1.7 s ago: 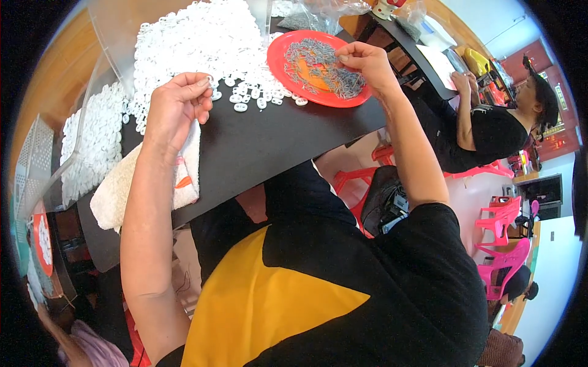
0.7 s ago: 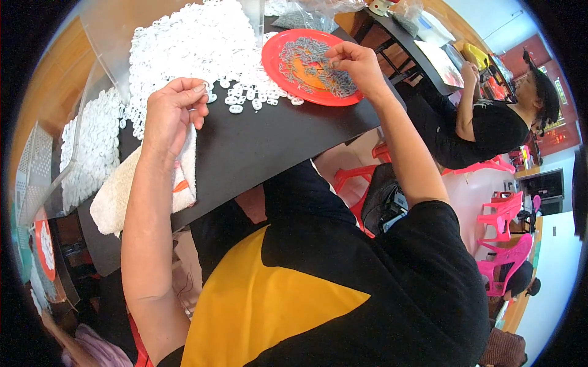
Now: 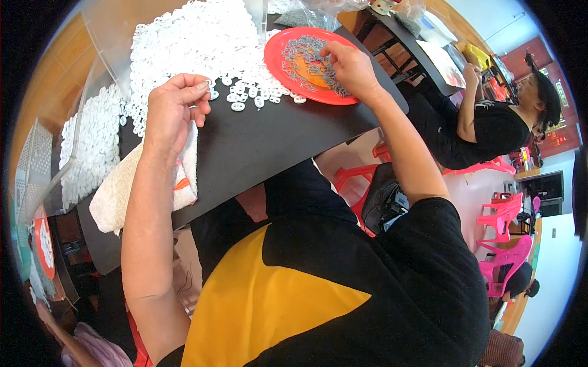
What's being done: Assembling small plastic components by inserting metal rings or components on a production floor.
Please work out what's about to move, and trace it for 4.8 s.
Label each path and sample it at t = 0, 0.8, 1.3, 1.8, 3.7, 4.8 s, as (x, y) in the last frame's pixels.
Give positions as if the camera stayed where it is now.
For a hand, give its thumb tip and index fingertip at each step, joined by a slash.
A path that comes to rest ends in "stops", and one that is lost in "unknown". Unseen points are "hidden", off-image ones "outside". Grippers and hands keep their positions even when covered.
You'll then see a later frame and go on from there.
left hand: (204, 82)/(208, 84) (202, 81)/(207, 81) (203, 80)/(208, 80) (204, 80)/(209, 80) (159, 69)/(163, 70) (163, 71)/(167, 71)
right hand: (331, 60)/(326, 54) (321, 67)/(312, 63) (311, 61)/(307, 57) (312, 63)/(310, 58) (203, 114)/(199, 113) (194, 120)/(191, 119)

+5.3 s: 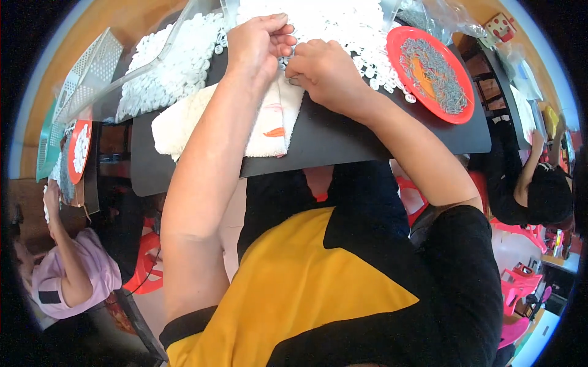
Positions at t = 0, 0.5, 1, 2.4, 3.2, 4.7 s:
left hand: (284, 18)/(285, 20) (300, 25)/(303, 26) (312, 29)/(314, 32) (310, 31)/(313, 34) (312, 35)/(315, 40) (307, 27)/(310, 30)
right hand: (298, 76)/(297, 74) (322, 37)/(326, 36) (331, 28)/(335, 30) (325, 32)/(326, 32) (323, 33)/(326, 37) (336, 27)/(337, 29)

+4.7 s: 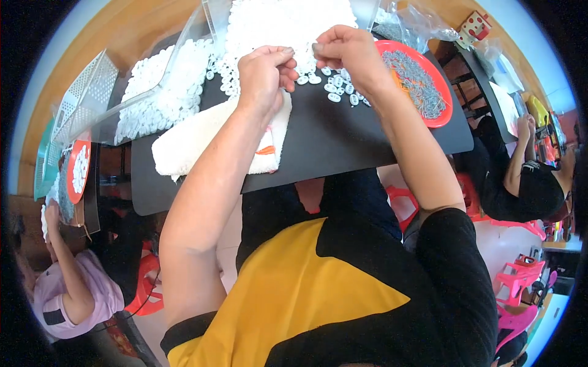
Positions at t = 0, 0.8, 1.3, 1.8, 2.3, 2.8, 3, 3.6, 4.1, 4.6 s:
white oval plastic piece: hidden hidden (302, 54) (309, 56) (314, 58) (312, 62) (314, 63) (317, 66) (311, 67) hidden
white oval plastic piece: (313, 48) (309, 49) (308, 49) (312, 48) (311, 50) (312, 55) (313, 55) (317, 63) (312, 65) hidden
left hand: (289, 51)/(292, 54) (291, 50)/(293, 54) (297, 51)/(299, 53) (308, 55)/(305, 48) (319, 61)/(312, 45) (322, 65)/(317, 49) (326, 69)/(319, 51) (329, 70)/(319, 64) (326, 70)/(311, 67) (299, 42)/(291, 44)
right hand: (315, 49)/(316, 50) (316, 46)/(312, 47) (315, 47)/(311, 47) (321, 48)/(312, 45) (323, 48)/(315, 47) (321, 52)/(315, 57) (322, 55)/(318, 62) (325, 58)/(324, 72) (321, 61)/(318, 74) (321, 31)/(320, 40)

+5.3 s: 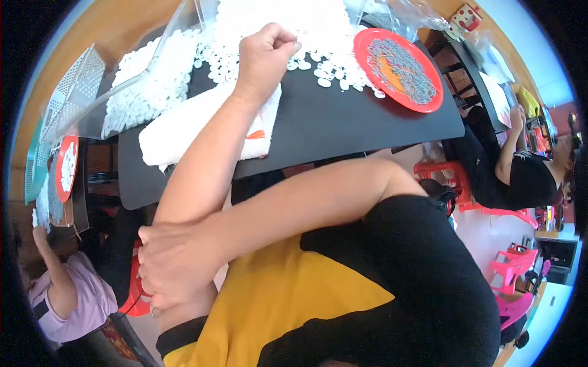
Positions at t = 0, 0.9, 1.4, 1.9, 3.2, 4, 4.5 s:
white oval plastic piece: (304, 65) (300, 65) (304, 64) (314, 56) (300, 53) (301, 51) (307, 56)
left hand: (299, 53)/(293, 52) (298, 58)/(293, 58) (303, 60)/(299, 61) (309, 58)/(306, 61) (294, 49)/(294, 51) (295, 47)/(297, 48) (303, 53)/(309, 53)
right hand: (168, 305)/(173, 287) (335, 73)/(330, 66) (337, 75)/(333, 70) (327, 57)/(327, 57) (397, 60)/(397, 56) (405, 59)/(403, 56) (397, 64)/(393, 57)

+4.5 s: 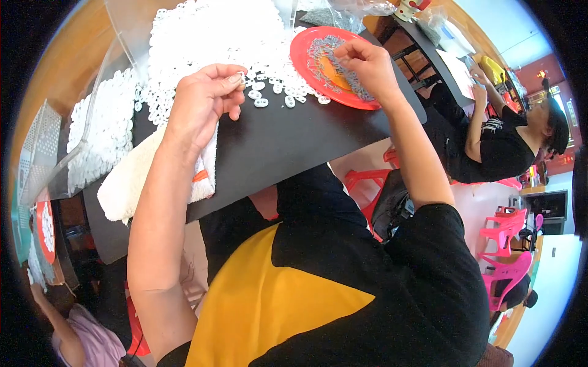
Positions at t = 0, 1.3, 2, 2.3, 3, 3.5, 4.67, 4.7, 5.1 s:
white oval plastic piece: (242, 77) (239, 72) (227, 61) (229, 63) (217, 63) (227, 64) hidden hidden hidden
left hand: (237, 75)/(245, 72) (235, 69)/(239, 69) (222, 63)/(224, 62) (224, 66)/(226, 65) (212, 64)/(214, 65) (220, 66)/(223, 66) (210, 61)/(215, 63) stops
right hand: (345, 61)/(341, 55) (275, 60)/(264, 48) (241, 56)/(233, 45) (237, 58)/(231, 48) (233, 58)/(231, 51) (236, 57)/(237, 57) outside/(324, 354) (298, 355)/(338, 342) (269, 123)/(262, 116)

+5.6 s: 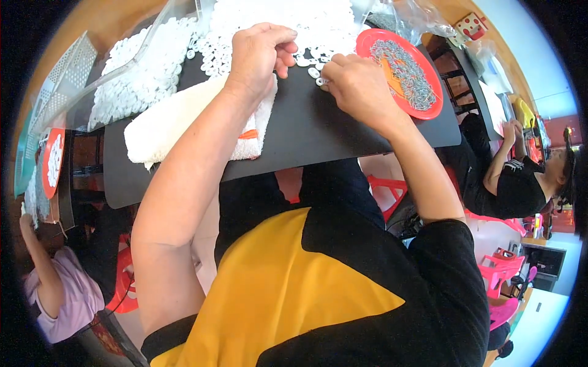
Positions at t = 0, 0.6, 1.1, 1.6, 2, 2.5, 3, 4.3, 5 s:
white oval plastic piece: (322, 83) (300, 93) (300, 93) (295, 93) (287, 89) (304, 59) (311, 21) (311, 23) (316, 23)
right hand: (330, 82)/(333, 77) (322, 78)/(320, 72) (303, 87)/(313, 82) (306, 94)/(301, 88) (301, 85)/(304, 79) (304, 70)/(305, 62) (314, 24)/(308, 24) (312, 28)/(306, 25) (315, 26)/(306, 31)

